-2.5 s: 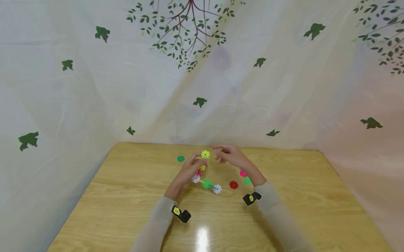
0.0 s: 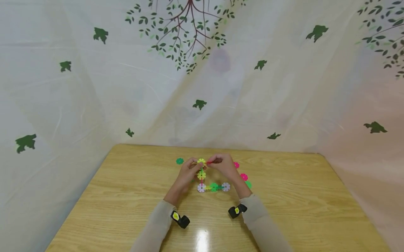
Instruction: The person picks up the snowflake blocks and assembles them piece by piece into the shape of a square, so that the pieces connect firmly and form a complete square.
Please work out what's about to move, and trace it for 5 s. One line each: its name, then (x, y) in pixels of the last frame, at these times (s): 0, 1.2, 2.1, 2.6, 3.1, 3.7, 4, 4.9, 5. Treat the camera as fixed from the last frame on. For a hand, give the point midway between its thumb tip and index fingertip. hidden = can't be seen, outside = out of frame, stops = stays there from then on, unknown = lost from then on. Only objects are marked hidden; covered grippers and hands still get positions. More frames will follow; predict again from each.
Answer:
green snowflake block: (249, 185) (249, 185) (249, 185) (249, 185) (249, 185) (249, 185) (246, 184) (220, 162) (215, 161)
right hand: (208, 164) (209, 164) (210, 163) (208, 164) (222, 162) (249, 181) (248, 185) (221, 161) (217, 159)

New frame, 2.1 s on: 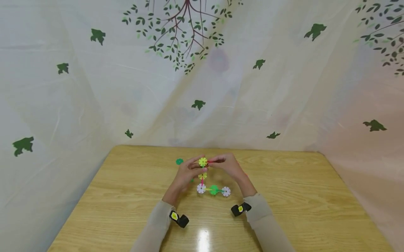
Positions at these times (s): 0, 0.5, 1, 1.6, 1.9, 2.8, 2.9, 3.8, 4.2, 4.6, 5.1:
green snowflake block: (248, 185) (248, 185) (248, 185) (248, 185) (246, 184) (220, 162) (215, 161) (212, 162) stops
right hand: (209, 163) (208, 164) (222, 162) (249, 181) (248, 184) (221, 161) (217, 159) (215, 161) stops

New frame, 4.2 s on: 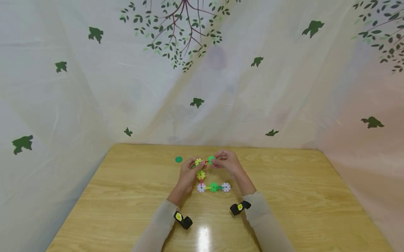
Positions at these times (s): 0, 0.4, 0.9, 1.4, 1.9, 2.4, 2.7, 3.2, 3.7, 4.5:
green snowflake block: (211, 160) (211, 160) (210, 160) (209, 162) (207, 165) stops
pink snowflake block: (243, 174) (243, 174) (243, 174) (243, 174) (243, 174) (243, 174) (242, 173) (241, 171) (215, 162) (211, 163)
right hand: (213, 158) (213, 159) (213, 159) (213, 159) (211, 162) (238, 170) (243, 174) (241, 172) (217, 162) (212, 163)

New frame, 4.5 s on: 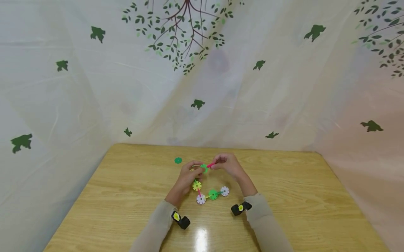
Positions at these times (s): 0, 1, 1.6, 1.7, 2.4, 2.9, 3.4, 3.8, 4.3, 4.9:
multicolored snowflake block assembly: (202, 193) (203, 194) (202, 194) (201, 194) (187, 198) (182, 198) (183, 198) (185, 195) (189, 189) (187, 188)
green snowflake block: (205, 167) (206, 168) (206, 169) (205, 169) (190, 173) hidden hidden hidden hidden (189, 162)
pink snowflake block: (211, 165) (213, 166) (213, 167) (212, 167) (197, 170) (191, 171) (189, 170) (191, 167) (195, 163) (195, 162)
green snowflake block: hidden hidden hidden hidden hidden (191, 167) (194, 167) (199, 168) (205, 160) (202, 159)
left hand: (205, 167) (206, 168) (206, 168) (206, 168) (192, 172) (187, 170) (189, 169) (190, 167) (194, 163) (194, 162)
right hand: (212, 165) (214, 166) (213, 168) (212, 168) (201, 169) (192, 166) (194, 169) (200, 167) (207, 158) (203, 157)

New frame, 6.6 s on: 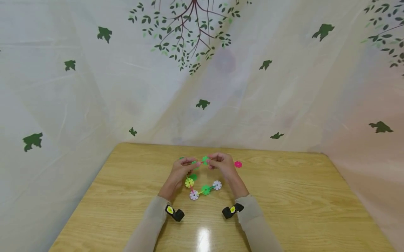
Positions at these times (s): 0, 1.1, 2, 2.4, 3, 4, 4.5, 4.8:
multicolored snowflake block assembly: (194, 189) (192, 195) (196, 196) (202, 195) (202, 197) (205, 193) stops
yellow snowflake block: hidden (181, 182) (185, 185) (189, 189) (189, 190) (192, 191) stops
green snowflake block: (194, 163) (191, 174) (194, 176) (196, 178) stops
pink snowflake block: (200, 163) hidden hidden hidden hidden (198, 172) stops
green snowflake block: (206, 160) (200, 165) stops
pink snowflake block: (238, 164) (238, 164) (238, 164) (238, 168) (238, 169) (209, 166) stops
right hand: (208, 159) (202, 162) (230, 163) (238, 166) (239, 170) (209, 168) stops

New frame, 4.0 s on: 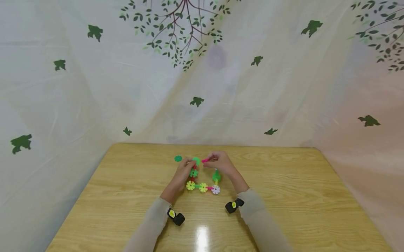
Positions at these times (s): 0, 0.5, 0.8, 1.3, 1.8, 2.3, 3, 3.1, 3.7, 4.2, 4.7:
multicolored snowflake block assembly: (203, 187) (205, 188) (205, 189) (208, 189) (207, 190) (208, 190) (203, 190) (201, 190) (193, 190) stops
yellow snowflake block: (191, 185) (192, 187) (193, 187) (195, 189) (194, 189) (196, 189) (190, 189) (188, 188) (180, 191) stops
red snowflake block: (192, 179) (193, 180) (194, 181) (196, 183) (196, 183) (196, 183) (191, 182) (189, 182) (180, 184) stops
green snowflake block: (194, 173) (195, 174) (195, 175) (196, 176) (196, 176) (197, 176) (192, 176) (190, 175) (180, 178) stops
pink snowflake block: (195, 167) (196, 168) (196, 168) (197, 170) (197, 170) (197, 169) (193, 169) (192, 168) (181, 171) (180, 173) hidden
green snowflake block: (196, 161) (197, 162) (198, 162) (198, 163) (198, 163) (198, 163) (195, 163) (193, 163) (180, 164) stops
pink snowflake block: (206, 160) (204, 162) (205, 163) (205, 163) (205, 163) (206, 163) (202, 163) (201, 163) (188, 165) stops
left hand: (197, 162) (197, 163) (197, 164) (197, 164) (198, 164) (198, 164) (196, 164) (195, 162) (185, 165) stops
right hand: (206, 163) (204, 164) (205, 164) (205, 165) (205, 164) (204, 165) (201, 165) (200, 164) (196, 168) (191, 173) (194, 174)

